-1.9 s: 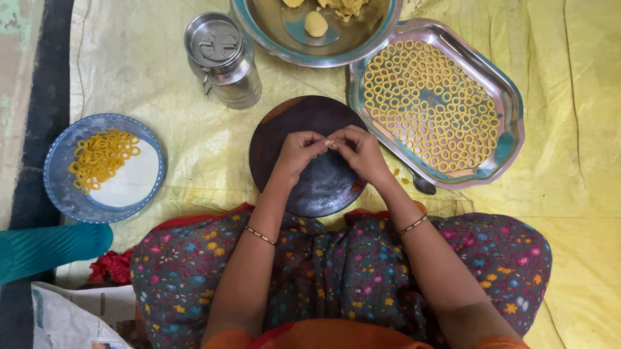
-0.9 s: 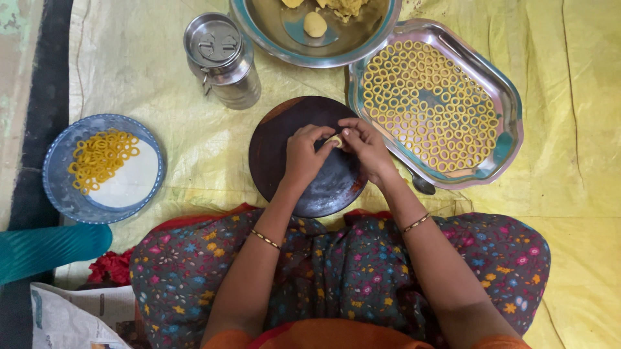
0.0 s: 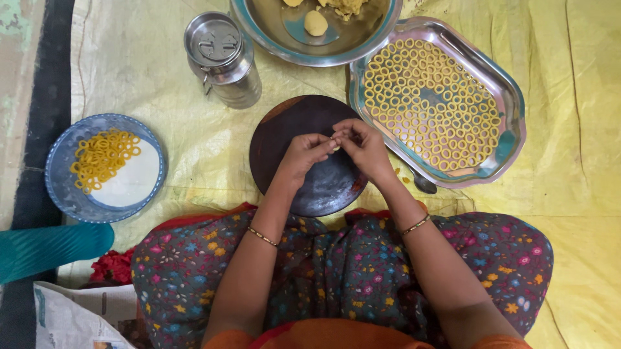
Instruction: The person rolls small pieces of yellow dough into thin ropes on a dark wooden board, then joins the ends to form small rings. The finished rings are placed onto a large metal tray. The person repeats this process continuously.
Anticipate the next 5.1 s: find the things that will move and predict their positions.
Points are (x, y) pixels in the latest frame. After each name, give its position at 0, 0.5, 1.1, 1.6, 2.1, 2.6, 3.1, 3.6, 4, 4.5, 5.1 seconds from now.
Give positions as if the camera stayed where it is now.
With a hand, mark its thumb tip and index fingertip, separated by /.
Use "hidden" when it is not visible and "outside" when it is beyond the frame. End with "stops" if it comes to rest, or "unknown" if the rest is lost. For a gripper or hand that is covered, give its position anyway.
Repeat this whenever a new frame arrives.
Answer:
small yellow dough ring: (336, 145) (333, 141) (331, 140) (327, 137) (325, 135) (331, 146) (329, 144) (340, 144) (347, 140) hidden hidden
thin yellow dough rope: (323, 148) (320, 152) (323, 148) (325, 145) (331, 142) (333, 137) (339, 137) stops
left hand: (332, 143)/(335, 146) (326, 137)/(331, 142) (328, 140)/(331, 141) (323, 137)/(329, 135) (324, 143)/(325, 134) (332, 151)/(331, 148) (330, 152)/(329, 146) (342, 150)/(340, 144) (347, 147)/(347, 138) (340, 142)/(336, 124) (340, 143)/(337, 126)
right hand: (339, 139)/(336, 129) (340, 137)/(338, 127) (344, 132)/(340, 126) (343, 134)/(339, 127) (343, 136)/(337, 134) (349, 142)/(347, 137) (347, 149)/(344, 143) (351, 139)/(346, 135) (357, 136)/(353, 132) (461, 92)/(464, 85) (449, 108)/(452, 99)

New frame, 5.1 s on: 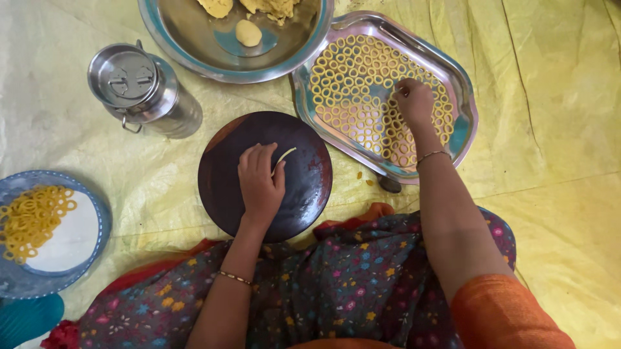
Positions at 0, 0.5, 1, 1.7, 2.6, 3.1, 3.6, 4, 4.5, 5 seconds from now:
thin yellow dough rope: (282, 157) (284, 155) (284, 155) (271, 167) (256, 168) (263, 167) (266, 163) stops
left hand: (282, 161)/(274, 145) (283, 161)/(279, 150) (280, 159)/(277, 150) (256, 173)/(253, 158) (228, 183)/(223, 172) (254, 178)/(243, 161) (264, 174)/(254, 157) (276, 178)/(268, 157) (271, 175)/(250, 146) (264, 172)/(252, 151)
right hand: (396, 96)/(398, 86) (390, 91)/(389, 87) (393, 89)/(391, 80) (383, 80)/(380, 71) (290, 162)/(282, 151) (289, 174)/(288, 146) (289, 171)/(294, 140) (285, 171)/(284, 147) (280, 179)/(278, 155) (284, 170)/(281, 149)

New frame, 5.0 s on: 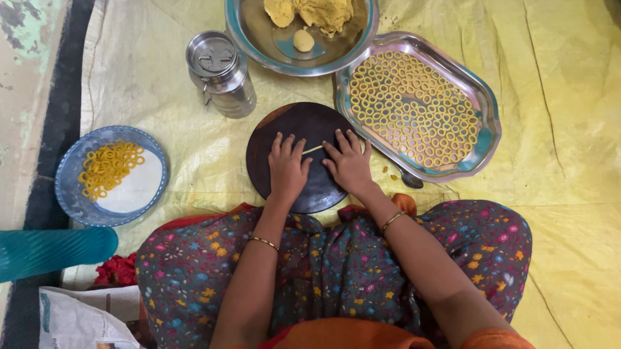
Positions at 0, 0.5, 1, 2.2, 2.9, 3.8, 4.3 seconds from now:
thin yellow dough rope: (311, 149) (312, 154) (310, 155) (317, 157) (302, 177) (298, 177) (318, 165)
left hand: (309, 159)/(302, 140) (307, 157)/(302, 141) (307, 158)/(302, 143) (330, 163)/(314, 135) (357, 185)/(354, 151) (353, 176)/(348, 143) (340, 137)/(326, 109)
right hand: (325, 162)/(325, 144) (331, 155)/(332, 151) (342, 141)/(341, 141) (363, 148)/(373, 136) (369, 124)/(374, 121) (366, 127)/(370, 123) (364, 129)/(369, 123)

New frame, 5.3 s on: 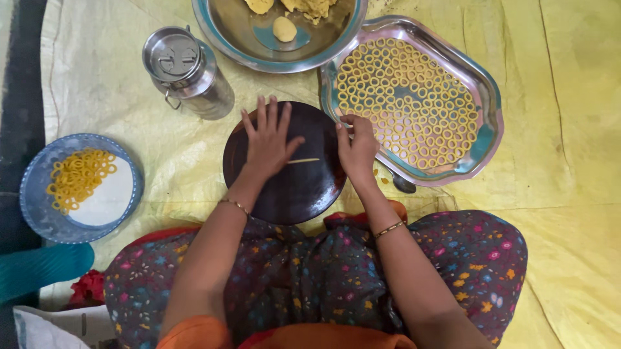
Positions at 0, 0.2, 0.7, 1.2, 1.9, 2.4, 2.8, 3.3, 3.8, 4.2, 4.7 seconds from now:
thin yellow dough rope: (293, 162) (292, 158) (291, 184) (286, 163) (280, 166) (292, 160) (287, 160) (297, 159) (302, 160) (292, 148) (298, 148)
left hand: (303, 139)/(287, 104) (307, 133)/(293, 98) (323, 203)/(319, 164) (329, 144)/(315, 108) (338, 144)/(327, 109) (280, 160)/(264, 139) (271, 166)/(263, 154) (295, 164)/(295, 150) (300, 157)/(310, 160) (295, 153)/(296, 154) (295, 154)/(299, 151)
right hand: (340, 125)/(345, 120) (339, 124)/(344, 119) (339, 125)/(343, 121) (338, 124)/(343, 120) (343, 124)/(347, 120) (320, 158)/(321, 142) (320, 156)/(319, 153) (309, 156)/(308, 149) (315, 142)/(315, 135) (309, 149)/(308, 141) (299, 154)/(299, 140)

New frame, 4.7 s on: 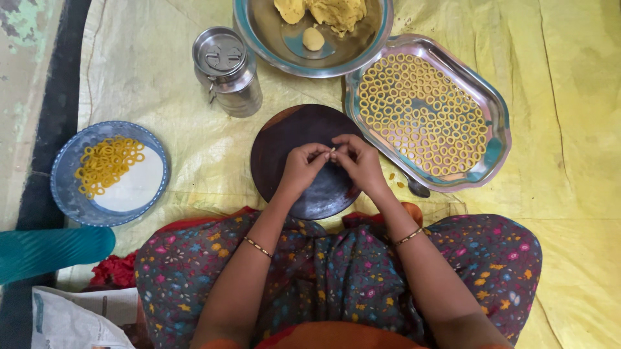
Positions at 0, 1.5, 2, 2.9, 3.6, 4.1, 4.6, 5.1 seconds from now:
thin yellow dough rope: (332, 149) hidden hidden hidden (317, 166) stops
small yellow dough ring: hidden (335, 157) (333, 158) (331, 159) (325, 151) (318, 143) stops
left hand: (328, 155)/(331, 153) (324, 161)/(321, 159) (331, 159)/(330, 149) (329, 160)/(330, 158) (321, 151)/(323, 152) (316, 150)/(317, 144) (314, 142)/(316, 144) (314, 143)/(317, 144)
right hand: (334, 154)/(335, 142) (336, 156)/(334, 148) (344, 144)/(337, 140) (336, 155)/(334, 143) (342, 150)/(341, 142) (343, 148)/(341, 143) (342, 152)/(339, 144) (339, 153)/(337, 147)

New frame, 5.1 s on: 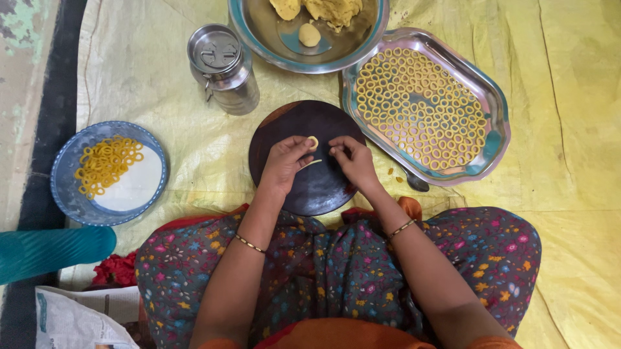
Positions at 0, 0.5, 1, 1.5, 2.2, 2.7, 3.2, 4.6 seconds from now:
small yellow dough ring: (312, 142) (311, 144) (311, 140) (310, 143) (309, 142) (309, 143) (308, 146) (349, 142)
left hand: (308, 141)/(311, 142) (307, 140)/(310, 144) (312, 148)/(313, 141) (308, 141)/(312, 142) (307, 142)/(310, 141) (306, 141)/(310, 143) (301, 138)/(310, 141) (333, 163)/(327, 154)
right hand: (334, 151)/(332, 144) (333, 151)/(332, 145) (332, 152)/(332, 146) (332, 153)/(330, 147) (332, 153)/(331, 146) (332, 153)/(331, 148) (332, 154)/(330, 147) (353, 141)/(352, 133)

